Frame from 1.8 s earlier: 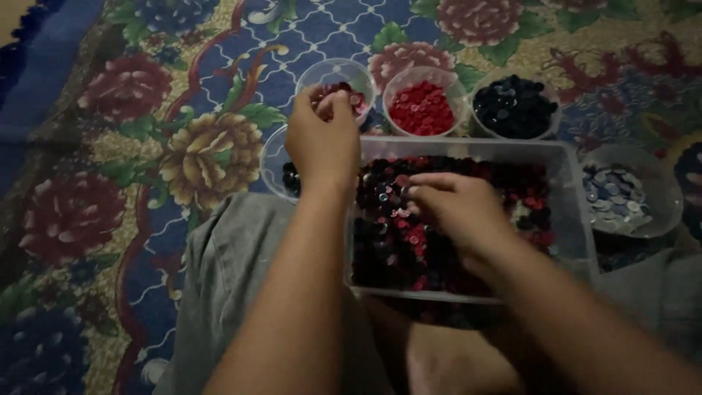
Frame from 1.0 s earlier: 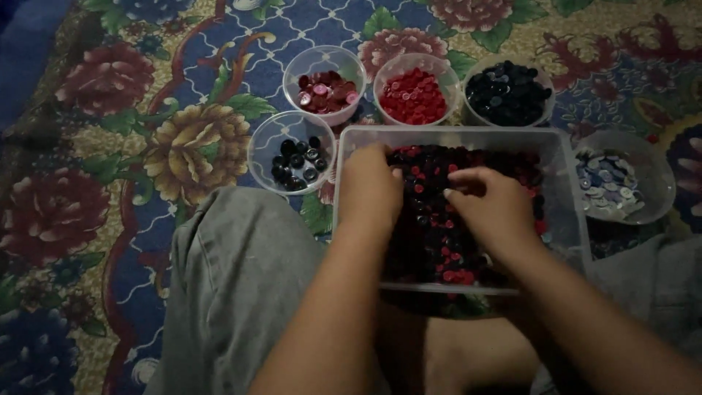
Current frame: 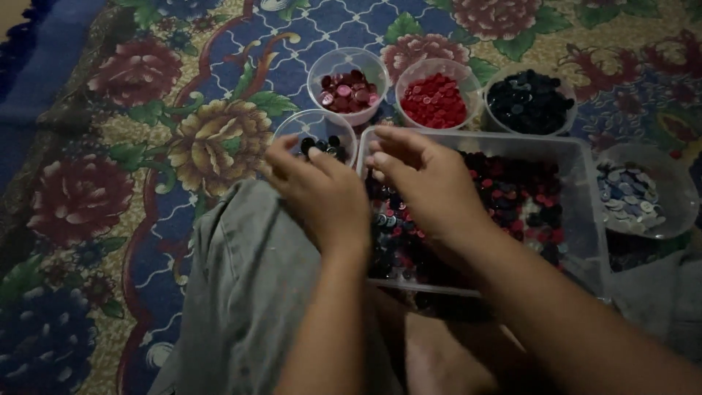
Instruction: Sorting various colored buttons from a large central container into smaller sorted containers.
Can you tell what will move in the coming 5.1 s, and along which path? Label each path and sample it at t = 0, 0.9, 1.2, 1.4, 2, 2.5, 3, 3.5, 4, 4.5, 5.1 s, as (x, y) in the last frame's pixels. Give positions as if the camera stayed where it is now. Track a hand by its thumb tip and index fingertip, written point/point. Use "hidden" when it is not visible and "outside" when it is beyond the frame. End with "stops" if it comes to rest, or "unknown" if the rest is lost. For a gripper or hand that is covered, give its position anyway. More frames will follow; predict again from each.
left hand: (312, 155)/(294, 139) (401, 205)/(411, 192) (406, 164)/(392, 144) (350, 72)/(336, 53) (414, 183)/(415, 169) (412, 190)/(413, 185) (396, 161)/(389, 164) (414, 179)/(404, 161) (419, 212)/(420, 204) (424, 188)/(418, 184) (320, 144)/(301, 137)
right hand: (375, 160)/(377, 129) (459, 176)/(468, 167) (468, 199)/(474, 192) (426, 197)/(426, 192) (448, 208)/(441, 187) (463, 187)/(459, 164) (450, 225)/(437, 210) (468, 220)/(475, 186) (496, 248)/(477, 238) (517, 192)/(525, 169) (400, 163)/(400, 145)

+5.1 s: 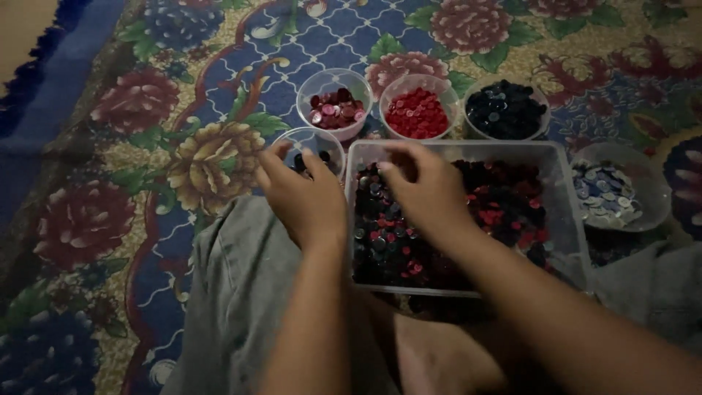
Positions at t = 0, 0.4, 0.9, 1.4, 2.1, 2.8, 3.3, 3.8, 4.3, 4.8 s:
shiny pink button: hidden hidden hidden hidden hidden hidden (506, 195) (453, 210) (346, 123) hidden
left hand: (305, 155)/(287, 149) (361, 175)/(346, 159) (459, 210)/(459, 200) (439, 221)/(436, 201) (464, 226)/(455, 214) (413, 178)/(421, 184) (390, 149)/(382, 148) (464, 218)/(460, 210) (367, 127)/(356, 131) (402, 215)/(403, 191)
right hand: (383, 171)/(383, 153) (516, 200)/(514, 190) (513, 194)/(505, 182) (530, 207)/(528, 198) (496, 217)/(494, 175) (501, 225)/(502, 198) (513, 204)/(509, 189) (470, 215)/(479, 183) (504, 218)/(507, 193) (427, 272)/(409, 257)

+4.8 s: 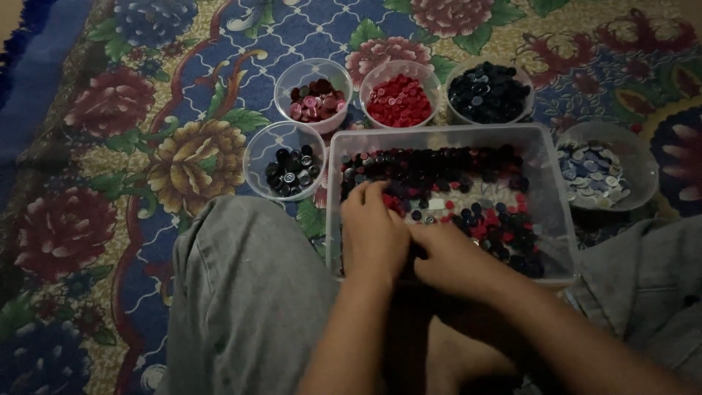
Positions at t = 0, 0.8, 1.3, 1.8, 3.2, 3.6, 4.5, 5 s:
left hand: (383, 209)/(384, 185) (400, 223)/(381, 203) (449, 214)/(442, 203) (338, 155)/(319, 146) (406, 205)/(397, 194) (428, 222)/(432, 214) (385, 212)/(387, 204) (344, 169)/(348, 170)
right hand: (410, 266)/(393, 251) (484, 225)/(484, 216) (462, 201)/(455, 190) (452, 170)/(474, 154) (446, 215)/(447, 201) (435, 225)/(436, 208) (423, 196)/(417, 182) (423, 177)/(424, 161)

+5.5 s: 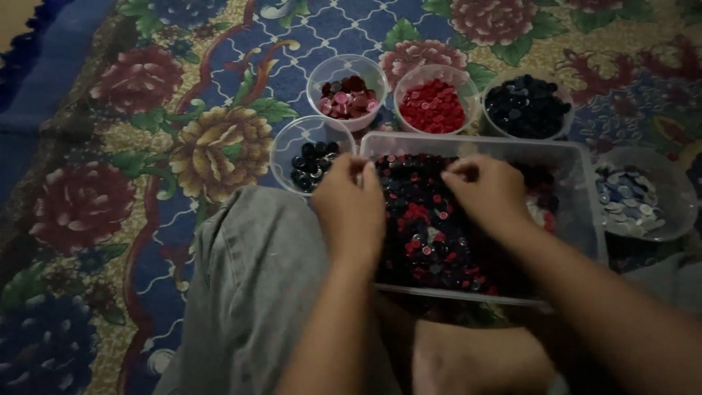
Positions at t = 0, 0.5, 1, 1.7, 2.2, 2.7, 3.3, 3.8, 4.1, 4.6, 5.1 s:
maroon button: (445, 171) (348, 128) hidden hidden hidden hidden hidden hidden hidden hidden hidden
black button: hidden hidden hidden hidden hidden hidden hidden hidden hidden (427, 179) (321, 153)
left hand: (368, 168)/(370, 168) (401, 211)/(401, 202) (397, 178)/(401, 169) (422, 177)/(409, 172) (354, 141)/(332, 131) (380, 181)/(376, 187) (388, 188)/(394, 189) (404, 164)/(385, 158) (360, 138)/(330, 124) (418, 183)/(419, 177) (330, 146)/(318, 135)
right hand: (448, 180)/(457, 177) (357, 137)/(359, 128) (498, 225)/(493, 213) (481, 195)/(488, 181) (482, 206)/(487, 203) (474, 209)/(473, 201) (430, 178)/(434, 163) (421, 172)/(434, 170) (431, 162)/(437, 162) (435, 181)/(426, 182) (429, 194)/(426, 187)

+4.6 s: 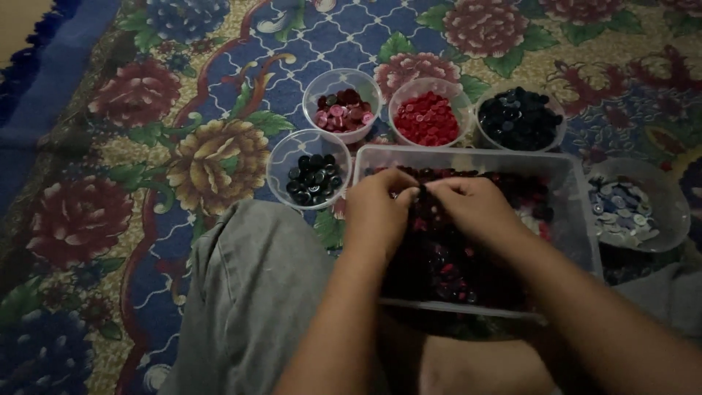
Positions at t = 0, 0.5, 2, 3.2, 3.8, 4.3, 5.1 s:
black button: (422, 191) (316, 167) hidden hidden hidden hidden hidden
left hand: (414, 195)/(414, 189) (326, 160)/(314, 149) (426, 204)/(412, 168) (431, 188)/(426, 191) (331, 179)/(343, 198) (427, 190)/(425, 186) (381, 181)/(377, 181)
right hand: (430, 194)/(421, 194) (425, 206)/(422, 198) (537, 209)/(522, 195) (506, 236)/(504, 220) (374, 172)/(381, 142) (477, 192)/(482, 186) (413, 161)/(414, 161)

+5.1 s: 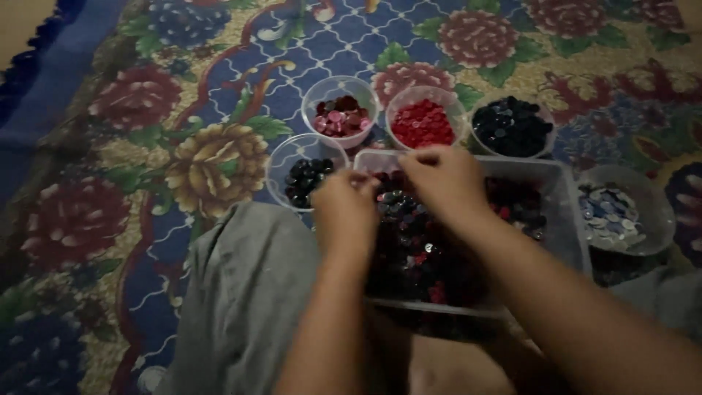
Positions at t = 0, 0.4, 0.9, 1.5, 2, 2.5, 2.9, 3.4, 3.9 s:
left hand: (371, 186)/(367, 186) (331, 166)/(312, 148) (428, 220)/(420, 205) (383, 202)/(386, 192) (389, 190)/(383, 186) (304, 161)/(293, 159) (394, 220)/(391, 211) (409, 209)/(396, 198) (403, 203)/(394, 193)
right hand: (402, 166)/(403, 166) (401, 202)/(399, 191) (495, 236)/(495, 221) (501, 221)/(503, 213) (470, 204)/(471, 193) (347, 186)/(352, 171) (446, 223)/(443, 211) (458, 224)/(451, 214) (490, 230)/(480, 218)

